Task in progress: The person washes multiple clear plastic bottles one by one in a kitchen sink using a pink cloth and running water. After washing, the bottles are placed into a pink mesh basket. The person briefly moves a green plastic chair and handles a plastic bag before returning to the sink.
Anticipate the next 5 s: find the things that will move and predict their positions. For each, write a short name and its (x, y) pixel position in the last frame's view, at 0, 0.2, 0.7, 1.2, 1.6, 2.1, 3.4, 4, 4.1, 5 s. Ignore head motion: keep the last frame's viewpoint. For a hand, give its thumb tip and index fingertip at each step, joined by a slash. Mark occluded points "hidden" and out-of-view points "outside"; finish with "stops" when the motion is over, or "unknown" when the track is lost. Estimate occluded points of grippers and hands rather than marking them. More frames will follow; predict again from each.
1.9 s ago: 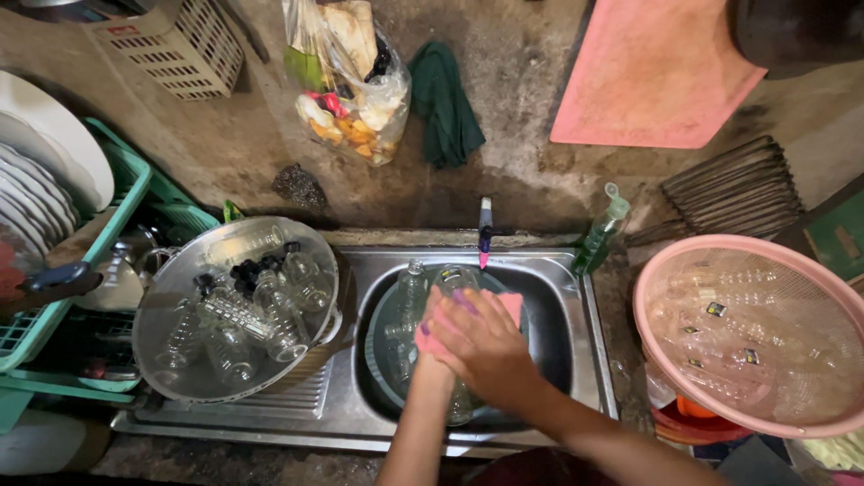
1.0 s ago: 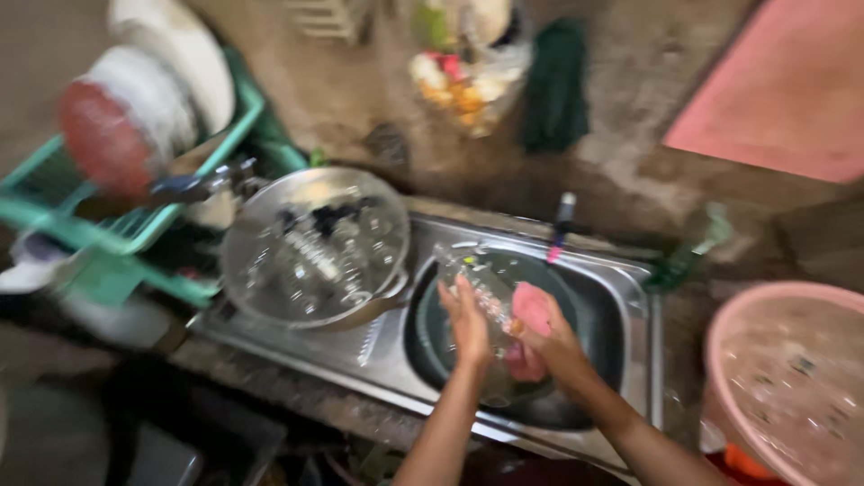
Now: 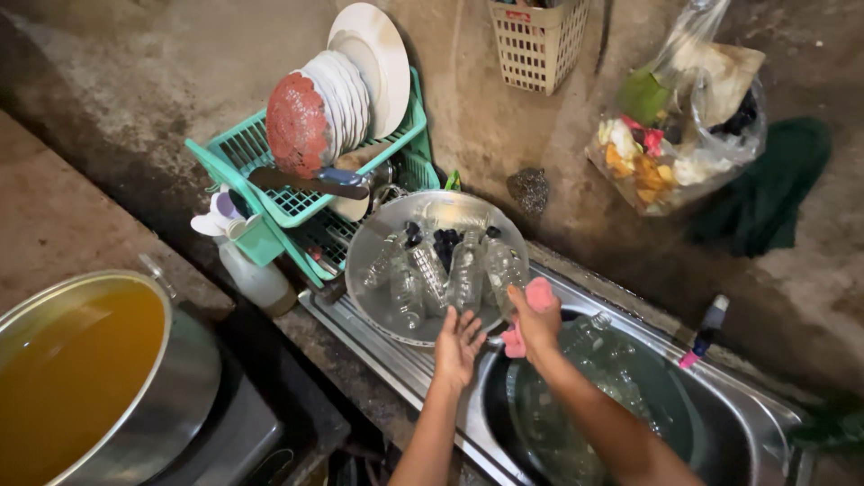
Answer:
pink cloth: (532, 308) (520, 295) (521, 299) (514, 287) (555, 354) (748, 462) outside outside outside (721, 363)
clear plastic bottle: (505, 273) (498, 263) (498, 257) (516, 248) (519, 242) stops
clear plastic bottle: hidden hidden hidden hidden hidden hidden hidden (816, 408) (800, 394) (706, 352)
left hand: (450, 309)/(466, 309) (442, 292)/(453, 289) (452, 297)/(458, 292) (464, 307)/(469, 299) (502, 330)/(509, 322) (701, 411)/(713, 407) (765, 444)/(763, 444) (804, 407)/(792, 413) (775, 387)/(786, 407) (689, 363)/(683, 335)
right hand: (513, 290)/(536, 290) (499, 278)/(524, 277) (515, 273)/(517, 268) (505, 285)/(521, 264) (565, 325)/(545, 326) (779, 437)/(741, 428) (832, 473)/outside (853, 467)/outside (850, 474)/outside (696, 373)/(748, 339)

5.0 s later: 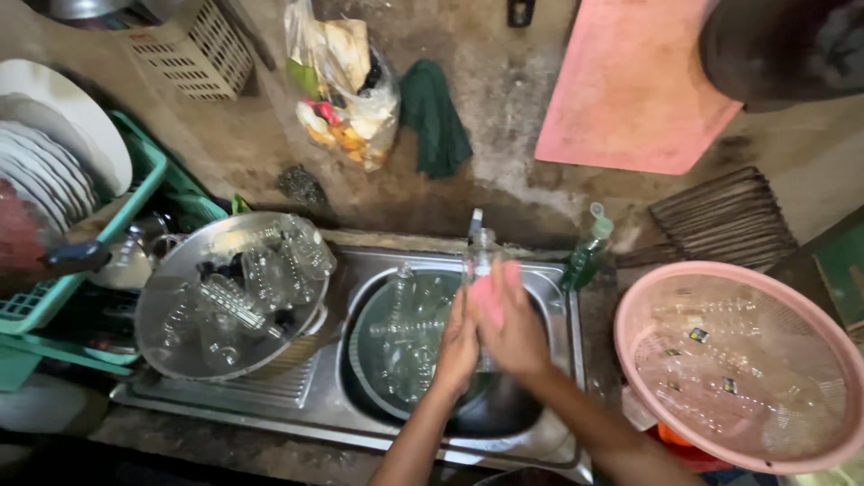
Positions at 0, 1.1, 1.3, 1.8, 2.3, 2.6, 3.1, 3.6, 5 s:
pink cloth: (491, 294) (522, 276) (517, 269) (441, 327) (441, 336) (471, 272) (500, 266) (441, 311) (412, 378)
clear plastic bottle: (482, 290) (486, 349) (484, 338) (445, 290) (442, 294) (465, 346) (468, 344) (433, 304) (371, 354)
left hand: (471, 306)/(466, 283) (496, 366)/(503, 322) (502, 341)/(478, 290) (420, 292)/(465, 293) (415, 294)/(453, 291) (436, 295)/(488, 324) (493, 332)/(467, 287) (418, 281)/(462, 285) (341, 330)/(373, 327)
right hand: (478, 311)/(502, 267) (501, 269)/(498, 259) (525, 241)/(510, 252) (435, 343)/(431, 308) (435, 352)/(437, 316) (460, 273)/(469, 241) (496, 249)/(484, 257) (433, 322)/(438, 289) (408, 379)/(417, 343)

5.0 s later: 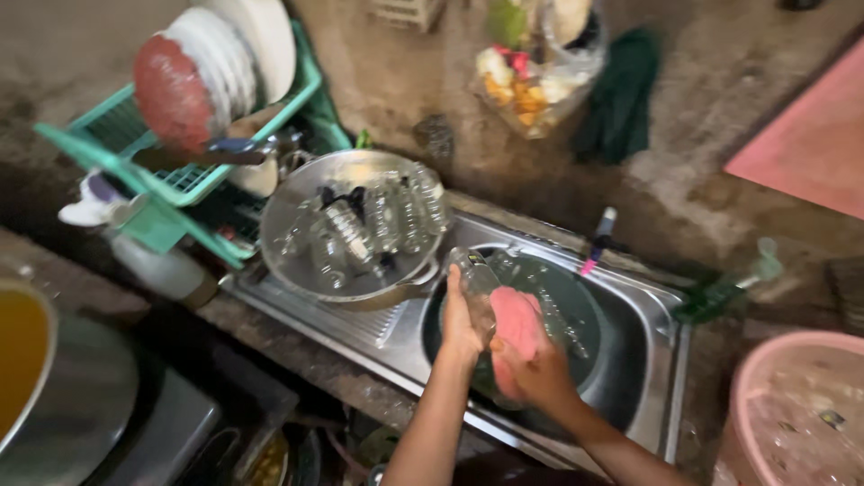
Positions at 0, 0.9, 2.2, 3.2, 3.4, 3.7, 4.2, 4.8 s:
pink cloth: (516, 331) (438, 270) (691, 379) (764, 425) (763, 429) (742, 425) hidden hidden
clear plastic bottle: (481, 297) (389, 281) (421, 240) stops
left hand: (451, 269)/(479, 274) (378, 303)/(389, 301) (583, 376)/(596, 370) (671, 402)/(674, 393) (672, 401)/(674, 392) (656, 394)/(657, 385) (615, 417)/(604, 394) outside
right hand: (514, 330)/(525, 299) (429, 269)/(447, 251) (686, 366)/(672, 365) (787, 427)/(789, 414) (799, 408)/(814, 396) (749, 402)/(773, 376) (705, 397)/(723, 359) outside/(535, 441)

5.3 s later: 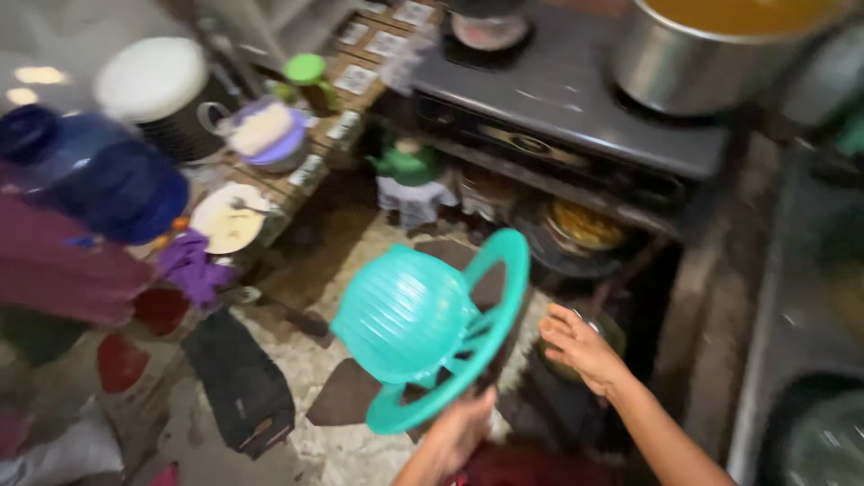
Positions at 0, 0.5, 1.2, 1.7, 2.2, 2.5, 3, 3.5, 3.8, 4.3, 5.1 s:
green plastic chair: (432, 328) (399, 317) (338, 260) (299, 192) (285, 180) (268, 171) (248, 162) (270, 127) stops
purple cloth: (193, 266) (193, 266) (193, 266) (193, 266) (193, 266) (193, 266) (193, 266) (179, 268) (181, 255) (191, 155) (254, 132)
left hand: (489, 396)/(477, 384) (394, 404)/(394, 383) (329, 352)/(327, 344) (291, 285)/(286, 280) (266, 270)/(267, 267) (245, 257)/(247, 260) (222, 230)/(224, 230) (213, 266)/(202, 269) (187, 257)/(177, 265) (168, 154)/(162, 142) (248, 134)/(239, 109)
right hand: (550, 328)/(548, 311) (499, 283)/(511, 280) (440, 224)/(441, 221) (386, 173)/(386, 170) (350, 172)/(352, 174) (321, 159)/(322, 160) (306, 144)/(310, 147) (310, 126)/(312, 122) (287, 126)/(287, 119) (208, 142)/(192, 122) (259, 129)/(251, 112)

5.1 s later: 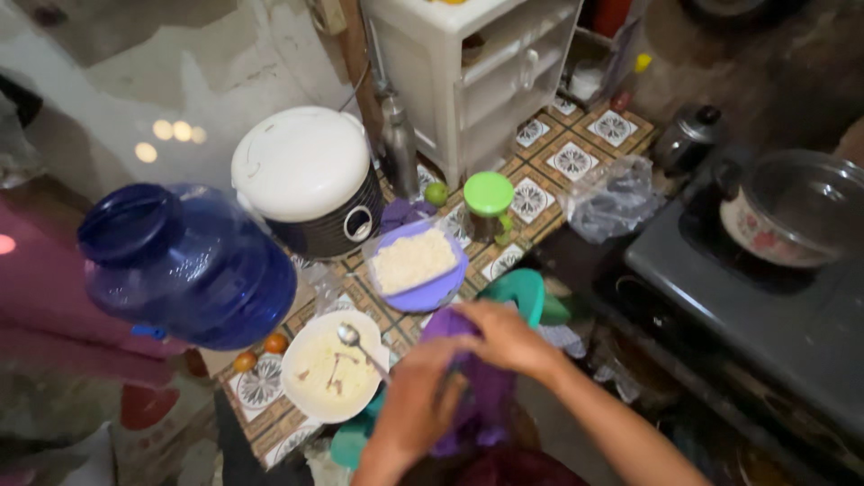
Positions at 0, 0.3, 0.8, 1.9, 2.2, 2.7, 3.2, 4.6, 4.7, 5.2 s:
purple cloth: (470, 371) (490, 370) (466, 379) (459, 390) (459, 390) (459, 390) (459, 390) hidden hidden hidden
translucent plastic bag: (612, 200) (612, 200) (602, 203) (343, 423) outside outside outside outside outside outside
small clear plastic wrapper: (321, 285) (321, 285) (321, 285) (321, 285) (321, 285) (315, 264) (333, 339) outside outside hidden
left hand: (464, 383)/(464, 342) (487, 399)/(478, 355) (448, 377)/(433, 353) (333, 447)/(325, 433) outside outside (311, 458)/(312, 425) outside outside outside
right hand: (462, 336)/(456, 301) (519, 269)/(524, 254) (550, 249)/(557, 235) (363, 350)/(353, 360) (324, 314)/(323, 307) (329, 259)/(328, 243) (358, 334)/(355, 320) outside outside unknown

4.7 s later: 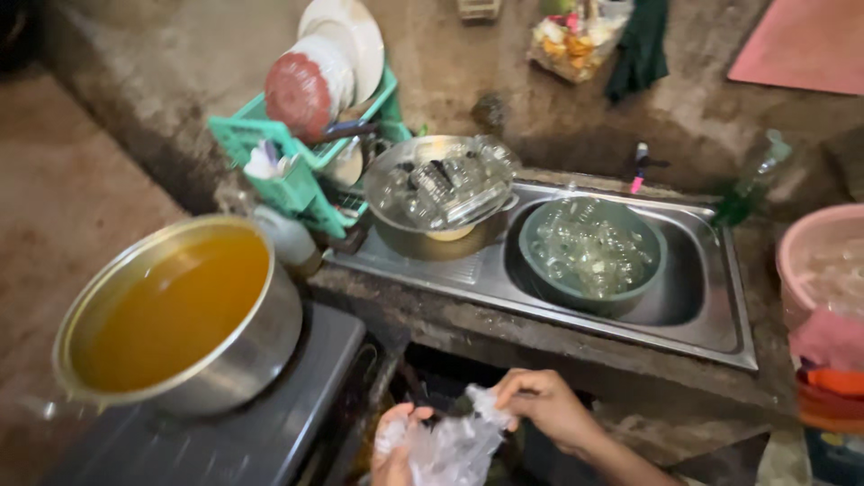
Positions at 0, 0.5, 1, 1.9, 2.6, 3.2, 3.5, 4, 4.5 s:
translucent plastic bag: (445, 451) (481, 347) (553, 152) (552, 139) (658, 226) (634, 371) outside outside hidden
small clear plastic wrapper: (487, 405) (580, 233) (640, 50) (632, 27) hidden hidden hidden hidden hidden
left hand: (410, 424)/(407, 408) (445, 317)/(456, 313) (516, 143)/(532, 135) (516, 131)/(529, 125) (675, 234)/(652, 188) (635, 337)/(640, 344) (760, 433)/(782, 455) outside unknown
right hand: (503, 408)/(497, 406) (589, 262)/(579, 242) (648, 74)/(648, 60) (617, 35)/(642, 3) (664, 238)/(657, 221) (665, 400)/(696, 358) outside/(839, 460) outside unknown

